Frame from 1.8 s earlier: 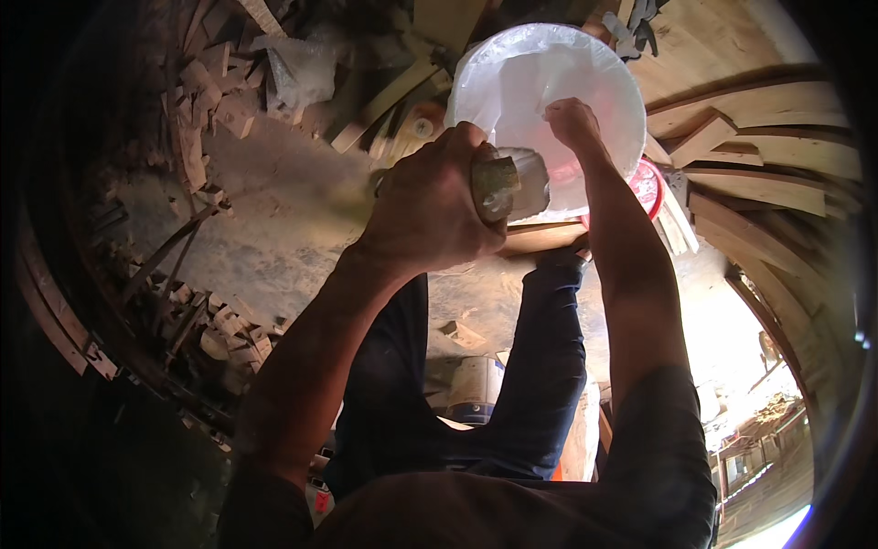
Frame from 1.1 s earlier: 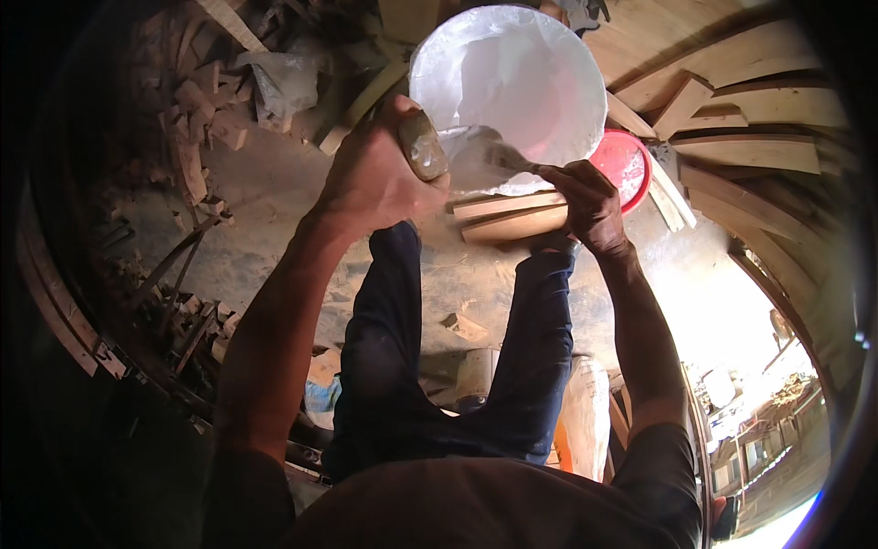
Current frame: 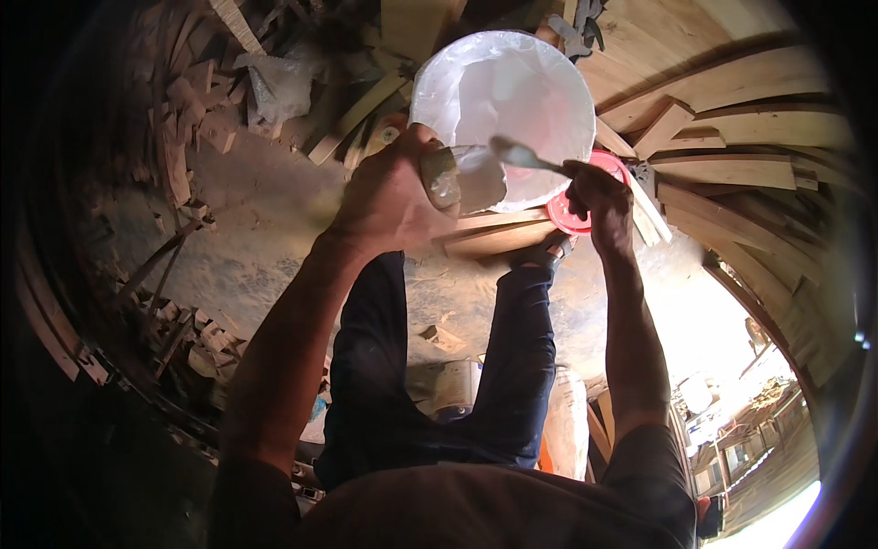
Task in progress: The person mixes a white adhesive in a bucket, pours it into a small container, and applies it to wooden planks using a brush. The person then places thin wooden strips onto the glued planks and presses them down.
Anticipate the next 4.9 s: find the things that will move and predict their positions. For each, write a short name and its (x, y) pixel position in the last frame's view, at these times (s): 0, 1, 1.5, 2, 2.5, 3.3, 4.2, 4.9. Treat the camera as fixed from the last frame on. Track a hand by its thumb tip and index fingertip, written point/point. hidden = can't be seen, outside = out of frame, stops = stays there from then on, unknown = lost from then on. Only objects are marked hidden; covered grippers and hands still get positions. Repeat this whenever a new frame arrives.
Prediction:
cut-open plastic jug glue container: (465, 178) (460, 181) (464, 178) (459, 181) (460, 183) (458, 184) (448, 205) (449, 202)
glue-coated spatula brush: (528, 158) (509, 110) (523, 164) (541, 181) (509, 107) (508, 183) (558, 162) (505, 158)
left hand: (444, 196)/(432, 143) (443, 210)/(432, 160) (447, 201)/(431, 148) (439, 200)/(425, 154) (444, 215)/(432, 158) (442, 212)/(426, 152) (431, 245)/(421, 187) (431, 240)/(420, 181)
right hand: (578, 179)/(566, 167) (510, 117)/(511, 118) (576, 186)/(562, 172) (582, 208)/(568, 192) (510, 122)/(510, 118) (559, 209)/(540, 190) (597, 166)/(588, 166) (547, 143)/(541, 139)

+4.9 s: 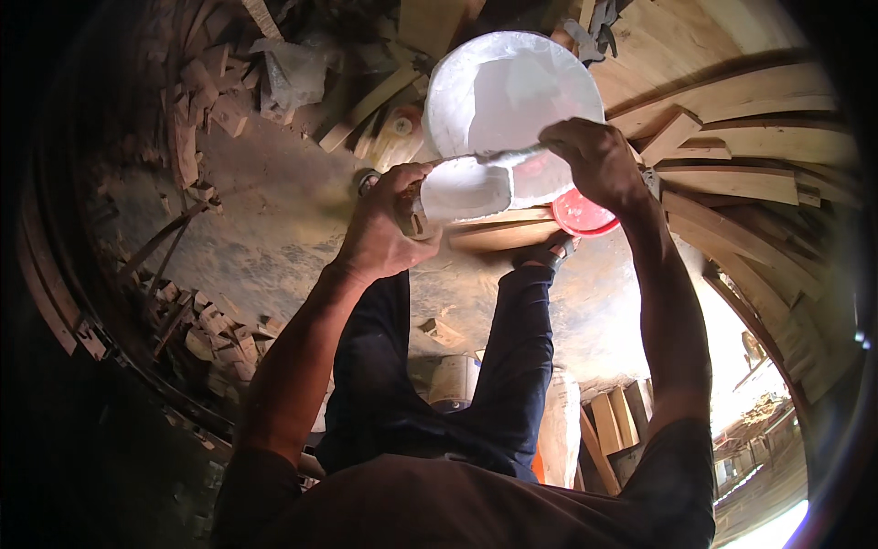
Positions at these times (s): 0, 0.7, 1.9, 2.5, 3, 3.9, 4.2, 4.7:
cut-open plastic jug glue container: (458, 192) (456, 194) (441, 206) (430, 208) (379, 218) (546, 154) (565, 157) (546, 157)
glue-coated spatula brush: (514, 154) (507, 197) (542, 195) stops
red bucket lid: (584, 213) (584, 213) (602, 196) (597, 190) (534, 108) (548, 110) stops
left hand: (439, 228)/(432, 170) (435, 231)/(426, 176) (404, 266)/(391, 221) (399, 268)/(380, 233) (361, 288)/(319, 246) (488, 168)/(524, 112) (514, 156)/(570, 109) (496, 165)/(558, 113)
right hand: (556, 141)/(551, 138) (546, 202)/(537, 187) (576, 223)/(573, 223) (572, 222)/(566, 220) (579, 181)/(591, 170) (549, 193)/(566, 186) (554, 274)/(554, 268) (553, 188)/(549, 188)

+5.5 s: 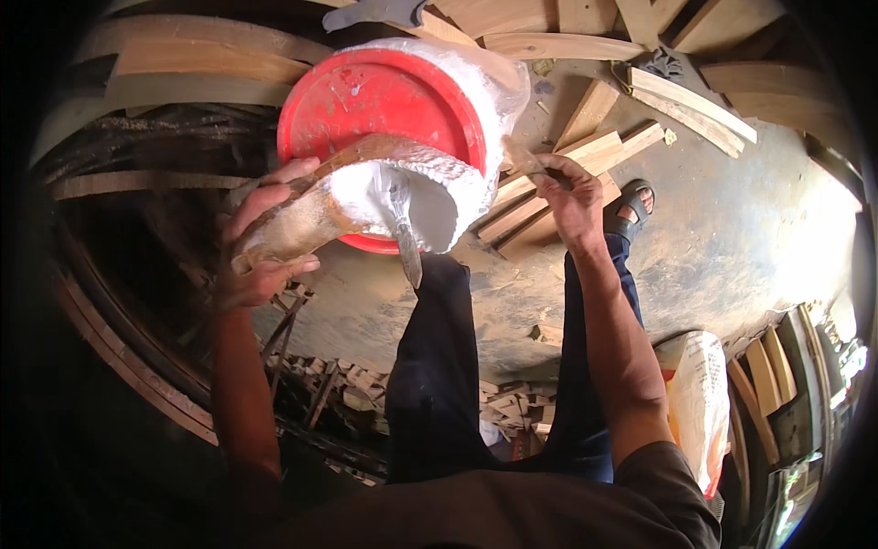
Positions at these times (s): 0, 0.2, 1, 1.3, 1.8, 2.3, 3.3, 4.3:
small flat scraper stick: (523, 158) (507, 147) (470, 203) (498, 188) (499, 197) (423, 219) (477, 222) (439, 264)
left hand: (318, 264)/(298, 192) (320, 262)/(308, 189) (326, 248)/(325, 168) (322, 251)/(329, 163) (326, 248)/(330, 157) (327, 251)/(333, 158) stops
right hand: (540, 171)/(539, 159) (514, 174)/(513, 159) (501, 221)/(494, 201) (520, 201)/(510, 180) (500, 217)/(502, 199) (461, 257)/(449, 231) (465, 246)/(471, 226) (445, 286)/(449, 271)

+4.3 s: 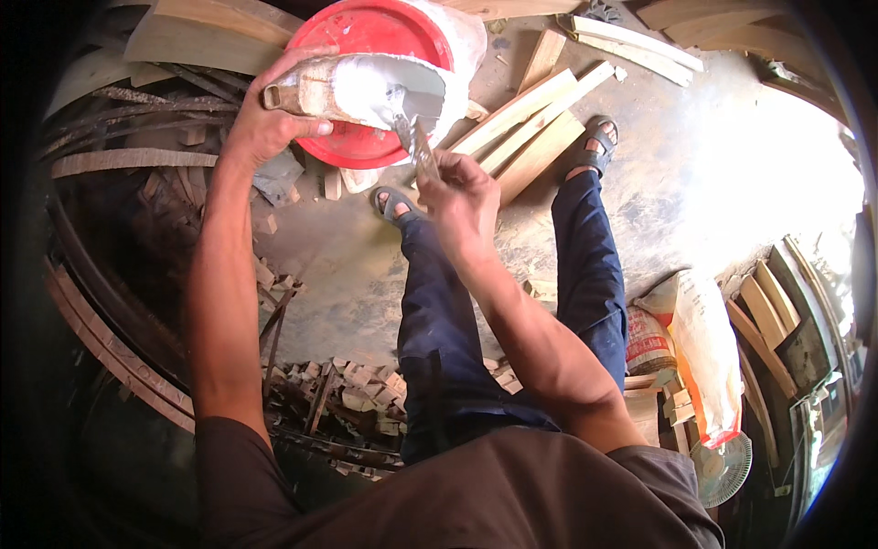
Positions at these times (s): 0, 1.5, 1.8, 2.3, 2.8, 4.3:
cut-open plastic jug glue container: (359, 93) (392, 92) stops
yellow plastic bottle: hidden (363, 154) (380, 180) (474, 246) (541, 219) (541, 169)
small bottle cap: hidden (355, 143) (367, 164) (448, 240) (508, 199) (408, 278)
left hand: (323, 129)/(338, 56) (376, 168)/(350, 160) (388, 183)/(367, 176) (464, 280)/(447, 247) (512, 236)/(515, 185) (423, 279)/(405, 263)
right hand: (430, 170)/(433, 158) (528, 271)/(530, 253) (473, 268)/(471, 241) (500, 286)/(480, 245) (565, 261)/(542, 230) (482, 98)/(498, 86)

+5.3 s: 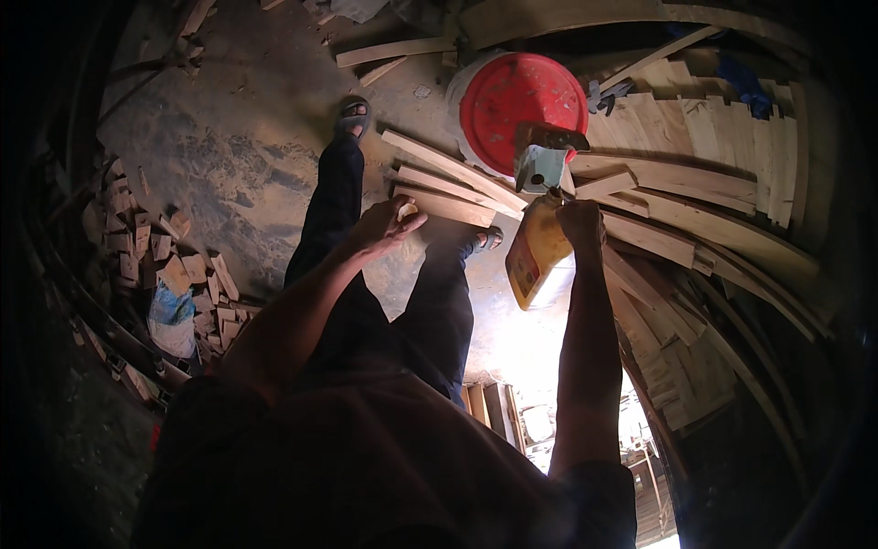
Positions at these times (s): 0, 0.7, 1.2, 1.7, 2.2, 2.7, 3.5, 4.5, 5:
cut-open plastic jug glue container: (545, 158) (545, 158) (545, 158) (545, 158) (545, 158) (545, 158) (545, 158) (540, 178) (593, 243)
glue-coated spatula brush: (521, 176) (521, 176) (521, 176) (521, 176) (521, 176) (521, 176) (521, 176) (547, 196) (591, 249)
yellow plastic bottle: (539, 251) (537, 244) (534, 238) (530, 246) (487, 229) (432, 181) (437, 101) (437, 101) hidden
small bottle cap: (407, 210) (410, 207) (480, 202) hidden hidden hidden (420, 85) (420, 85) hidden
left hand: (413, 222)/(411, 214) (427, 220)/(417, 199) (498, 223)/(489, 192) (533, 230)/(541, 198) (452, 225)/(469, 202) (406, 198)/(416, 160) (429, 164)/(452, 117) (543, 166)/(555, 157) (590, 240)/(613, 235)
right hand: (566, 204)/(571, 204) (568, 220)/(571, 216) (556, 237)/(568, 228) (526, 252)/(537, 242) (465, 251)/(473, 238) (424, 208)/(427, 191) (445, 183)/(452, 183) (545, 205)/(547, 207) (580, 277)/(590, 267)

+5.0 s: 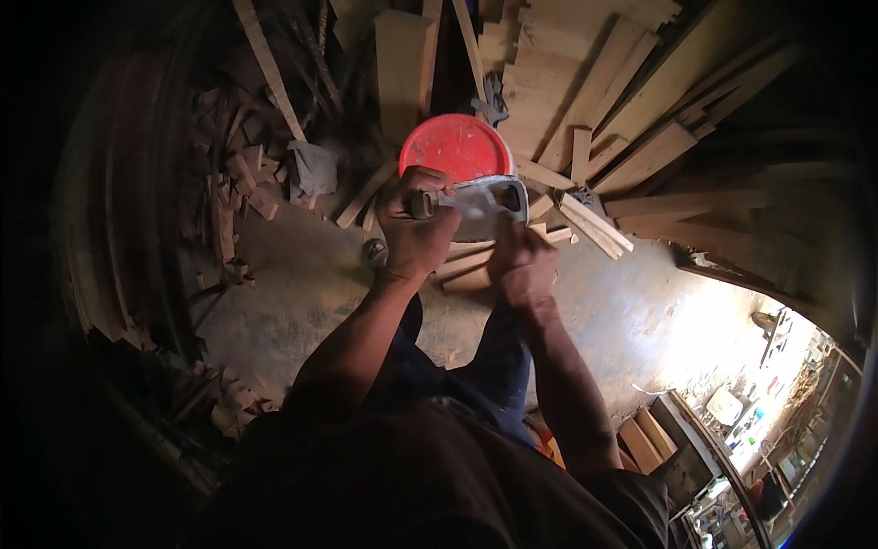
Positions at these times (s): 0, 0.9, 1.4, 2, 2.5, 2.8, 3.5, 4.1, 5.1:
cut-open plastic jug glue container: (473, 207) (306, 456) (283, 528) outside outside outside (245, 540) (207, 510) (166, 485)
glue-coated spatula brush: (498, 211) (355, 374) (302, 482) (273, 527) (257, 544) (269, 544) (246, 528) (196, 488) hidden
left hand: (442, 209)/(436, 193) (292, 471)/(269, 484) (282, 537)/(271, 546) outside outside outside (251, 548)/outside (212, 522)/(209, 524) (171, 496)/(169, 498)
right hand: (510, 236)/(507, 223) (397, 399)/(373, 390) (334, 493)/(310, 492) (280, 533)/(273, 532) (264, 546)/outside (271, 544)/(267, 548) (241, 526)/(240, 530) (194, 488)/(192, 487) (169, 477)/(168, 480)

